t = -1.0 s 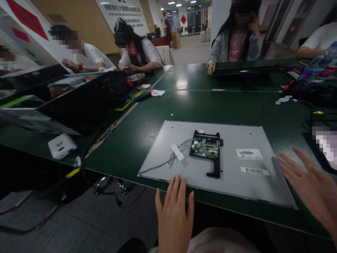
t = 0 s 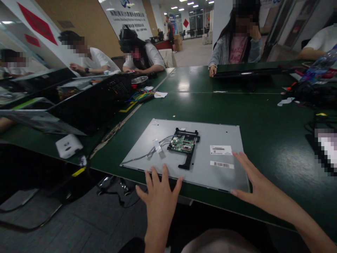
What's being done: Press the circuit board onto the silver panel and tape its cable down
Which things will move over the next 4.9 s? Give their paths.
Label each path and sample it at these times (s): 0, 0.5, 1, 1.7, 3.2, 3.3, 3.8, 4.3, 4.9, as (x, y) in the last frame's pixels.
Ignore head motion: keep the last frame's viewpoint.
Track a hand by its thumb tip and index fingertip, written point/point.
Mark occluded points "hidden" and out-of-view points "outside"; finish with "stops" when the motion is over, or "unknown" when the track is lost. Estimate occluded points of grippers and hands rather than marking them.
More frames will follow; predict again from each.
silver display panel: (191, 150) (190, 150) (177, 147) (163, 140) stops
green circuit board in black bracket: (183, 143) (183, 143) (183, 143) (183, 143) (152, 124) (152, 124) (152, 127) stops
long white tape strip: (158, 147) (158, 147) (158, 147) (158, 147) (158, 147) (158, 147) (139, 135) (130, 129) (147, 107)
left hand: (176, 178)/(164, 166) (176, 177)/(164, 165) (163, 170)/(153, 161) (148, 159)/(141, 154) (158, 132)/(153, 131) (158, 129)/(153, 130) (151, 134)/(146, 137) (130, 133)/(131, 135) (146, 109)/(145, 109)
right hand: (234, 188)/(235, 154) (225, 189)/(219, 162) (211, 187)/(204, 161) (192, 175)/(189, 154) unknown

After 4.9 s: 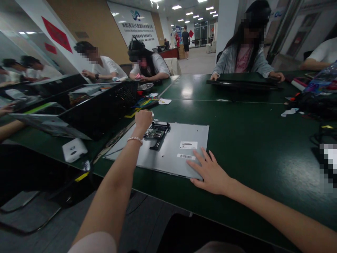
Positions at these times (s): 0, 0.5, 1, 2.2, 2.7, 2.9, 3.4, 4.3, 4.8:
silver display panel: (164, 145) (164, 145) (164, 145) (167, 152) (171, 153) (173, 156) (181, 160) (208, 170) (225, 175)
left hand: (151, 116)/(151, 116) (132, 124)/(133, 122) (126, 133)/(126, 132) (130, 131)/(130, 133) (132, 133)/(131, 134) (132, 132)/(132, 133) (133, 136)/(136, 134) (153, 146)/(155, 141) (163, 151)/(165, 145)
right hand: (190, 182)/(187, 162) (191, 183)/(188, 163) (194, 186)/(190, 165) (222, 146)/(220, 141) (233, 147)/(227, 141) (243, 153)/(233, 143) (263, 159)/(248, 148) (316, 179)/(294, 162) unknown

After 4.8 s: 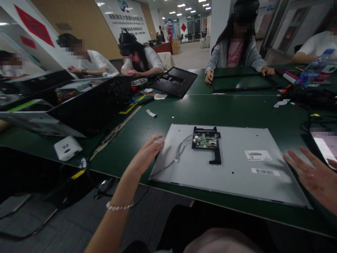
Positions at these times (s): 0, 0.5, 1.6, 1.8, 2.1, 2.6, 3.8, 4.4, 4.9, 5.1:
silver display panel: (224, 160) (232, 161) (239, 161) (239, 158) stops
green circuit board in black bracket: (205, 141) (205, 141) (205, 141) (205, 141) (223, 141) (235, 149) (236, 152) stops
left hand: (162, 143)/(163, 137) (175, 149)/(174, 141) (184, 153)/(182, 144) (187, 155)/(185, 144) (189, 153)/(187, 141) (188, 151)/(186, 141) (161, 120)/(159, 115) (150, 112)/(150, 114) (152, 118)/(150, 120) (155, 119)/(151, 119)

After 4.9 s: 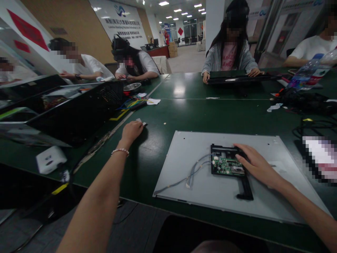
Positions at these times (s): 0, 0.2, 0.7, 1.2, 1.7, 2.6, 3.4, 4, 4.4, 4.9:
long white tape strip: (139, 120) (139, 120) (139, 120) (139, 120) (139, 120) (139, 120) (140, 123) (140, 124) (153, 136) (190, 167)
short white tape piece: (145, 124) (144, 126) hidden hidden hidden (230, 149) stops
left hand: (144, 126)/(141, 128) (147, 127)/(142, 127) (149, 120)/(148, 121) (227, 144)/(226, 146) (231, 147)/(230, 148) (205, 133)/(207, 131) (144, 129)/(145, 126) (141, 129)/(143, 125) (152, 128)/(154, 127) (198, 177)/(201, 175)
right hand: (237, 156)/(233, 146) (238, 156)/(233, 147) (244, 151)/(239, 138) (240, 155)/(237, 139) (240, 156)/(236, 141) (241, 154)/(238, 139) (243, 152)/(239, 140) (242, 153)/(238, 141) (241, 154)/(237, 141) (241, 156)/(237, 142)

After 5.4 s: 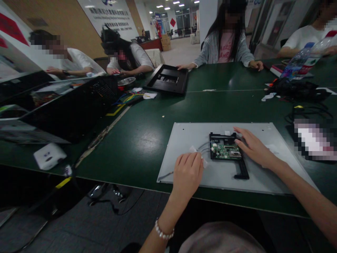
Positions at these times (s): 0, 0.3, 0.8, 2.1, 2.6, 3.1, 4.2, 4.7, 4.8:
silver display panel: (230, 154) (230, 154) (230, 154) (227, 155) (222, 156) (212, 156) (185, 146) (169, 141) (166, 141)
long white tape strip: (197, 154) (198, 155) (200, 157) (120, 136) stops
left hand: (202, 161)/(203, 157) (197, 159)/(200, 156) (198, 160)/(200, 153) (166, 170)/(158, 158) (170, 177)/(169, 164) (174, 185)/(178, 178) (156, 171)/(153, 164) (140, 162)/(138, 158) (137, 162)/(135, 157)
right hand: (236, 141)/(232, 129) (244, 138)/(240, 126) (284, 158)/(283, 145) (299, 160)/(292, 151) (294, 157)/(290, 145) (268, 162)/(266, 149) (223, 180)/(216, 156) (206, 173)/(199, 152) (203, 173)/(197, 152)

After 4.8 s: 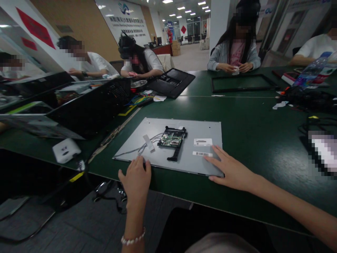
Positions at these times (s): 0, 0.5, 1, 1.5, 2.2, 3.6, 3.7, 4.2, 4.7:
silver display panel: (175, 143) (165, 141) (163, 140) (163, 140) (163, 140) (163, 140) (163, 140) (163, 140) (166, 144)
green circuit board in black bracket: (172, 138) (172, 138) (172, 138) (158, 132) (157, 127) stops
long white tape strip: (149, 143) (149, 143) (149, 143) (149, 143) (149, 143) (154, 105) (160, 108) (165, 114) (165, 114)
left hand: (147, 162)/(145, 157) (136, 157)/(135, 154) (138, 152)/(137, 148) (163, 143)/(158, 144) (164, 136)/(158, 135) (154, 112)/(155, 114) (158, 114)/(158, 116) (136, 121)/(136, 120) (132, 129)/(132, 129)
right hand: (212, 179)/(205, 157) (199, 176)/(193, 156) (192, 173)/(188, 154) (191, 173)/(188, 155) (193, 172)/(189, 156) (192, 171)/(188, 154) (191, 171)/(188, 154) (193, 172)/(190, 154) (199, 179)/(194, 160)

